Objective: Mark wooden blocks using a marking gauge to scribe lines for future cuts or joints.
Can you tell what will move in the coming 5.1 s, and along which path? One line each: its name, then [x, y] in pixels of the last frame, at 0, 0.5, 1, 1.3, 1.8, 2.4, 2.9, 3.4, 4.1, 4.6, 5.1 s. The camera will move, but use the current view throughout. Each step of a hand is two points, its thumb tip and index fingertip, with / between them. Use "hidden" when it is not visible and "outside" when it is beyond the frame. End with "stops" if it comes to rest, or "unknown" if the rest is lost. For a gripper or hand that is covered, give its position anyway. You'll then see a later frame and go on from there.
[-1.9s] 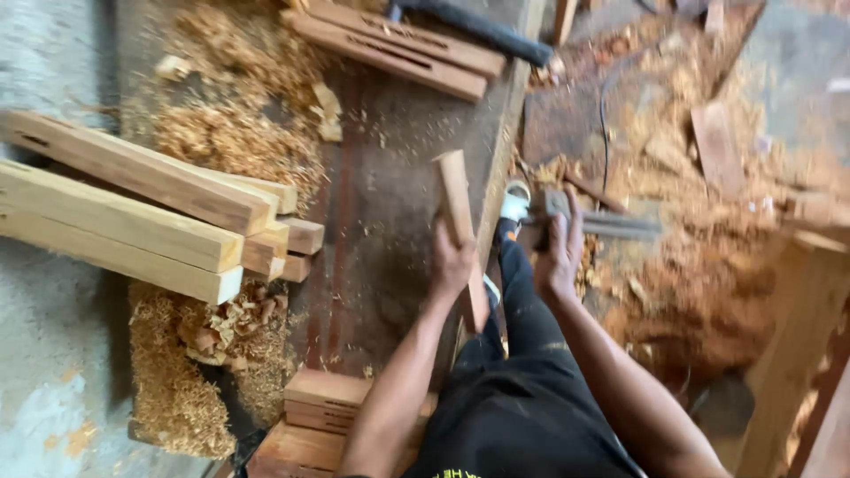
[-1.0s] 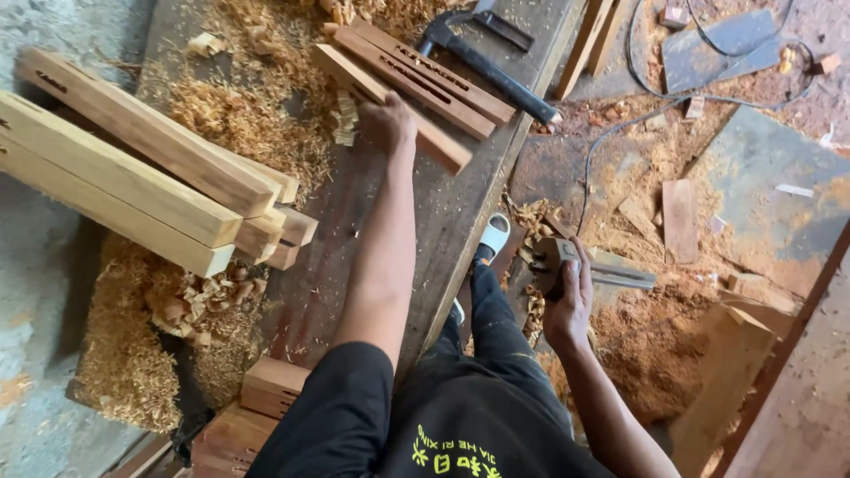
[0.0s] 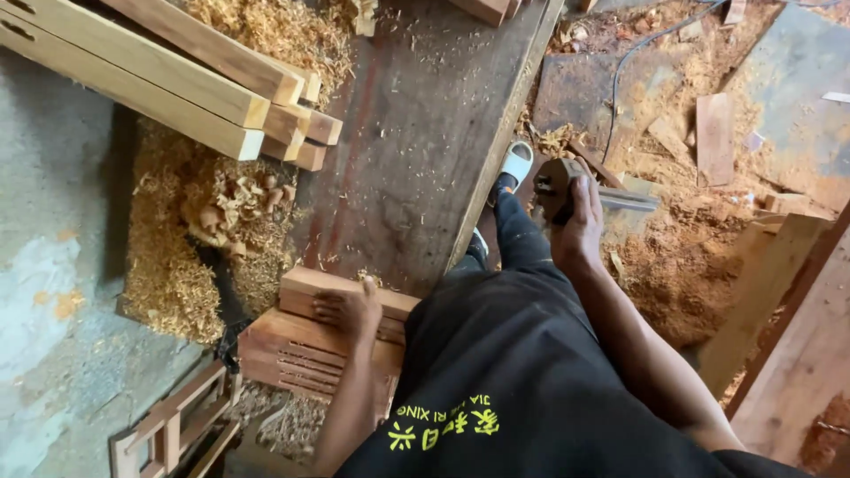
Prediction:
marking gauge: [568, 193] [564, 209] [551, 220] [555, 216] [571, 201] [556, 151] [524, 126] [518, 116] [518, 112] [587, 119] [520, 124]
reddish slotted wooden block: [348, 292] [349, 303] [363, 267] [406, 228] [469, 180] [491, 193] [483, 197] [478, 177] [476, 181] [467, 130] [464, 131]
left hand: [369, 280]/[318, 291] [358, 297]/[313, 293] [372, 259]/[319, 231] [406, 197]/[373, 156] [463, 152]/[448, 134] [482, 167]/[496, 197] [490, 172]/[483, 183] [489, 172]/[486, 180] [484, 175]/[482, 181] [485, 95]/[473, 101] [448, 133]/[465, 93]
right hand: [590, 185]/[590, 167] [573, 197]/[574, 176] [566, 205]/[563, 186] [575, 203]/[573, 188] [605, 193]/[576, 192] [574, 136]/[578, 118] [522, 118]/[532, 97] [509, 115]/[522, 94] [518, 94]/[527, 79] [610, 101]/[618, 86] [536, 124]/[540, 79]

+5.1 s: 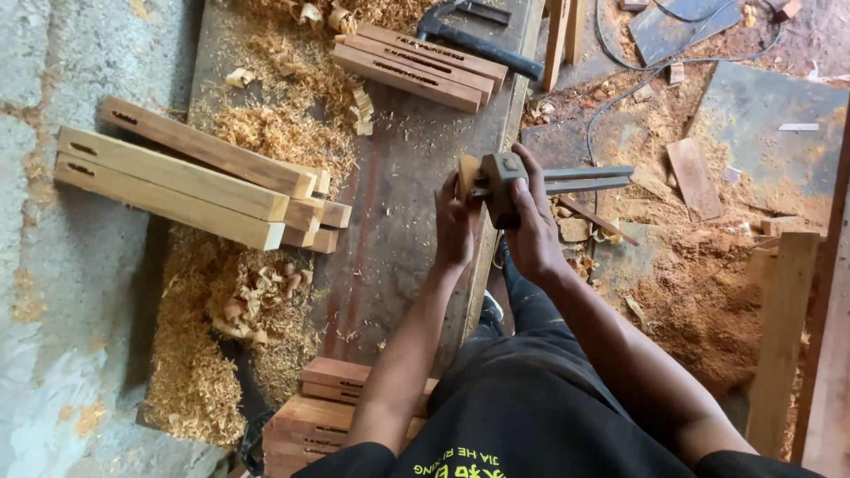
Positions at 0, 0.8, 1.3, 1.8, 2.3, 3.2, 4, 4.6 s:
marking gauge: [513, 186] [501, 211] [496, 204] [485, 208] [493, 257] [508, 299] [509, 301] [540, 318]
reddish slotted wooden block: [469, 197] [472, 234] [470, 234] [464, 245] [471, 304] [471, 266] [470, 267] [477, 264]
left hand: [452, 202]/[460, 168] [473, 229]/[456, 210] [447, 232]/[456, 211] [442, 245]/[455, 219] [468, 261]/[475, 273] [469, 253]/[472, 255] [469, 259]/[472, 259] [500, 265]/[483, 250]
right hand: [526, 183]/[522, 148] [500, 209]/[499, 171] [496, 199]/[495, 164] [484, 201]/[483, 166] [460, 286]/[494, 218] [502, 298]/[497, 260] [500, 297]/[495, 265] [546, 311]/[533, 271]

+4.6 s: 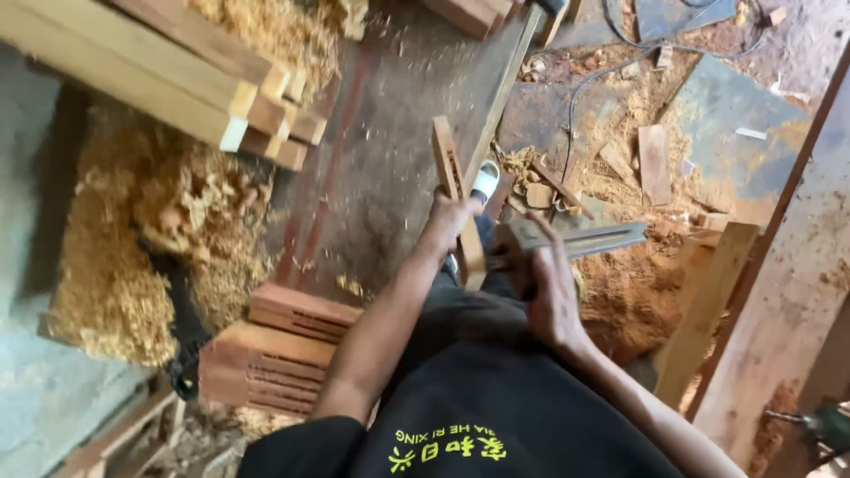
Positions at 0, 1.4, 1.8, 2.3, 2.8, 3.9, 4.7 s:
marking gauge: [534, 252] [530, 62] [530, 63] [558, 51] [591, 86] [529, 141] [524, 156]
reddish slotted wooden block: [457, 202] [482, 121] [482, 121] [486, 124] [486, 100] [490, 175] [476, 162]
left hand: [481, 205]/[464, 188] [474, 155]/[468, 127] [475, 148]/[468, 125] [483, 147]/[466, 121] [510, 94]/[486, 34] [463, 165]/[485, 146] [463, 171]/[462, 147]
right hand: [543, 245]/[534, 204] [527, 68]/[543, 47] [532, 61]/[546, 42] [566, 45]/[578, 29] [626, 73]/[624, 46] [536, 146]/[534, 107] [538, 157]/[540, 110]

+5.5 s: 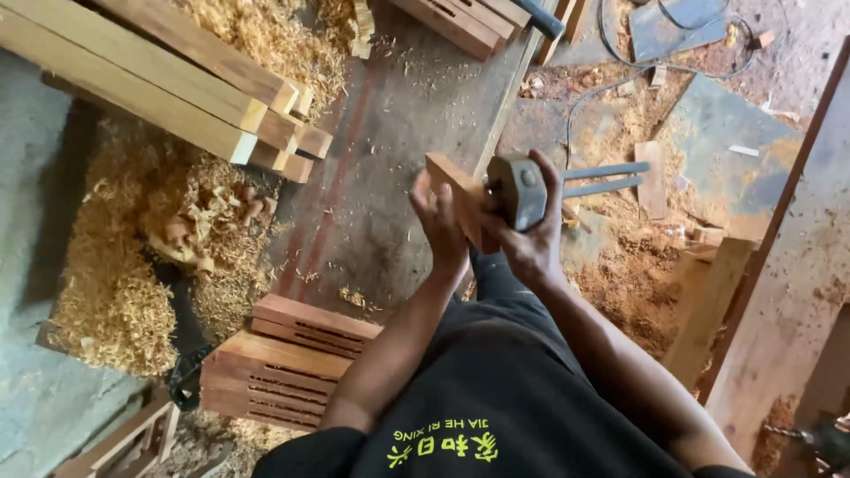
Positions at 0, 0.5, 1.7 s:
marking gauge: [525, 190] [519, 263] [593, 251]
reddish slotted wooden block: [462, 202] [458, 233] [411, 127]
left hand: [447, 183]/[437, 187] [470, 216]/[481, 230] [445, 146]/[395, 147]
right hand: [483, 220]/[540, 152] [519, 258]/[508, 221] [605, 237]/[593, 209]

